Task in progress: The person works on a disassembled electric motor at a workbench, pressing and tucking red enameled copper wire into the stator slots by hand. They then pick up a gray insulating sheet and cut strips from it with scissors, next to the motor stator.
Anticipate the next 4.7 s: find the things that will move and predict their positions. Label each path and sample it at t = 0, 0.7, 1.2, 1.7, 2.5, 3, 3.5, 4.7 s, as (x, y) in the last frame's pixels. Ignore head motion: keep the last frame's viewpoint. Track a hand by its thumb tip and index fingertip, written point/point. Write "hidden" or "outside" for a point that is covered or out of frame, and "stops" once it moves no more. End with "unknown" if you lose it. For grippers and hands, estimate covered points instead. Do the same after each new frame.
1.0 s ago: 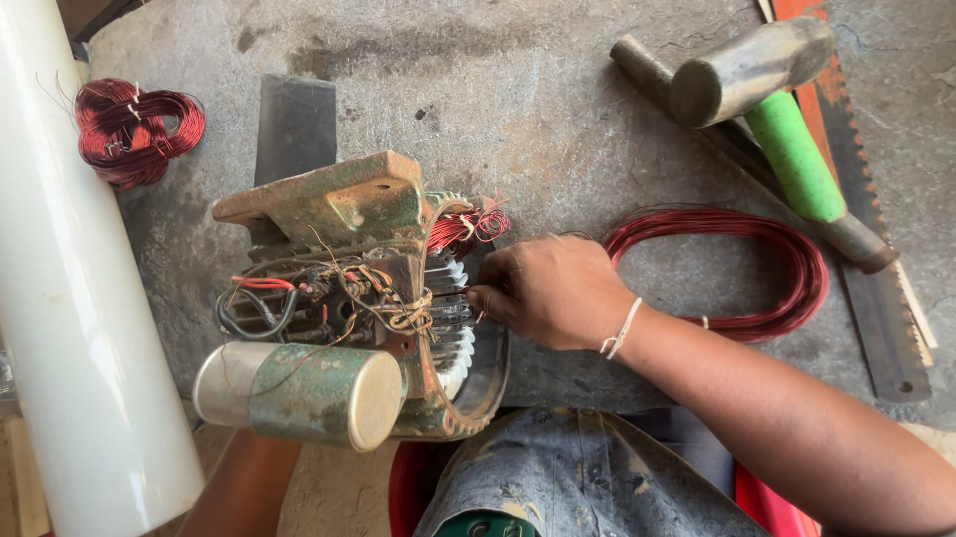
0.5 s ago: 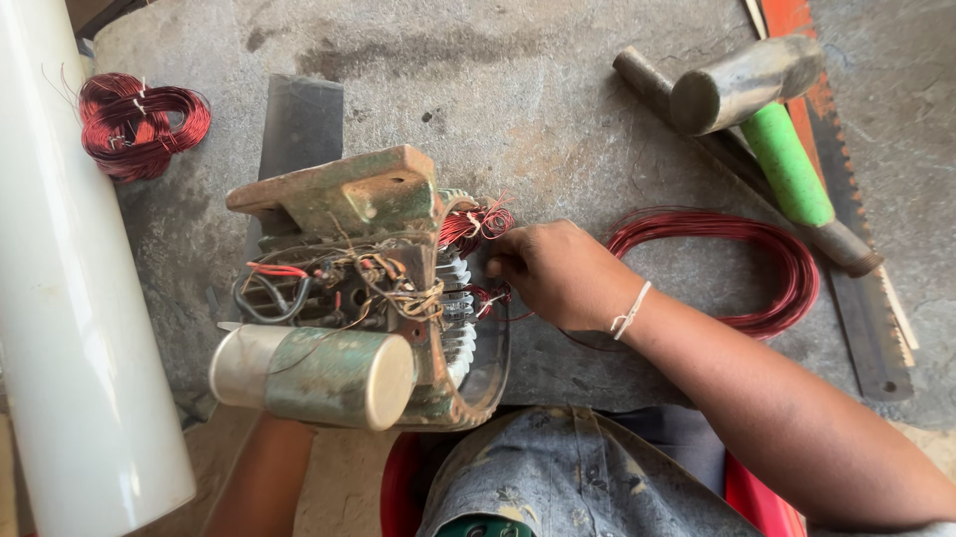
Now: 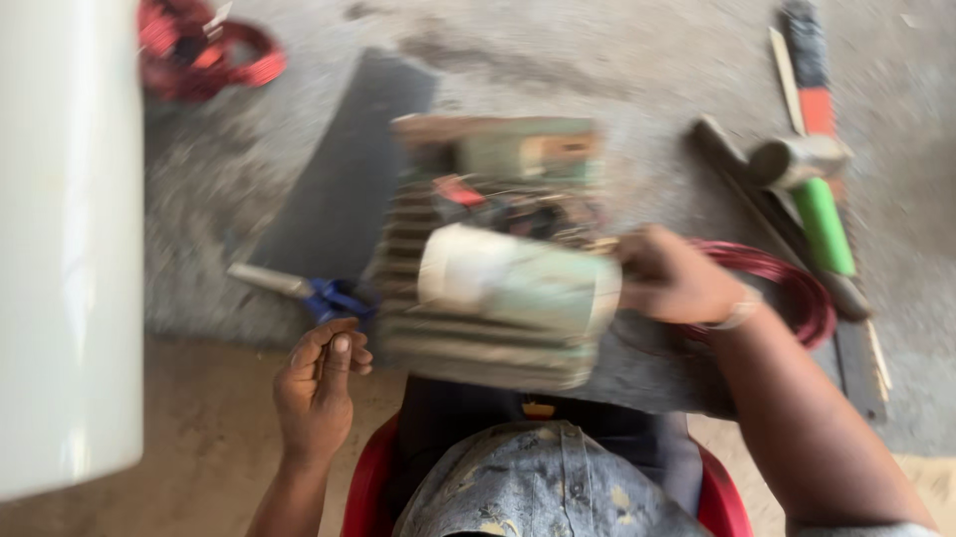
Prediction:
blue-handled scissors: (306, 289) (261, 300) (342, 363) (433, 443) (444, 414) (401, 423) (334, 408) (317, 406)
gray insulating sheet: (344, 172) (344, 172) (344, 172) (344, 172) (390, 226) (352, 242) (339, 243) (325, 257)
left hand: (334, 343)/(346, 327) (261, 288)/(255, 273) (238, 305)/(233, 293) (385, 371)/(351, 284) (366, 364)/(354, 357) (327, 365)/(314, 340) (305, 358)/(285, 329) (281, 338)/(249, 309)
right hand: (610, 293)/(597, 281) (374, 344)/(353, 308) (438, 397)/(439, 379) (515, 497)/(487, 461) (530, 447)/(495, 426) (474, 440)/(471, 444) (399, 429)/(406, 428) (381, 420)/(394, 421)

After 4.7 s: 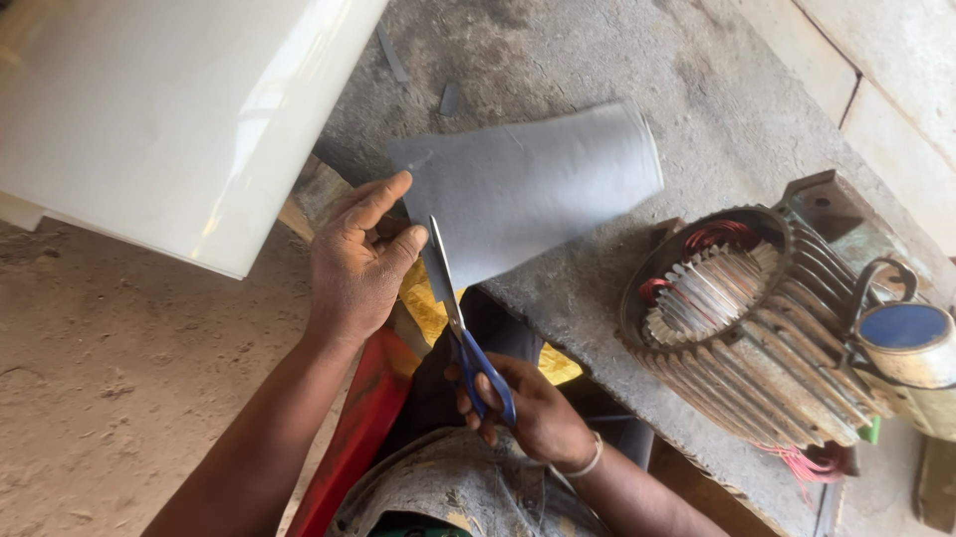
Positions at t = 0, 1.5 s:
blue-handled scissors: (460, 331) (469, 245)
gray insulating sheet: (526, 191) (551, 201)
left hand: (423, 234)/(411, 181) (411, 216)/(371, 133)
right hand: (480, 373)/(452, 373) (487, 304)/(485, 274)

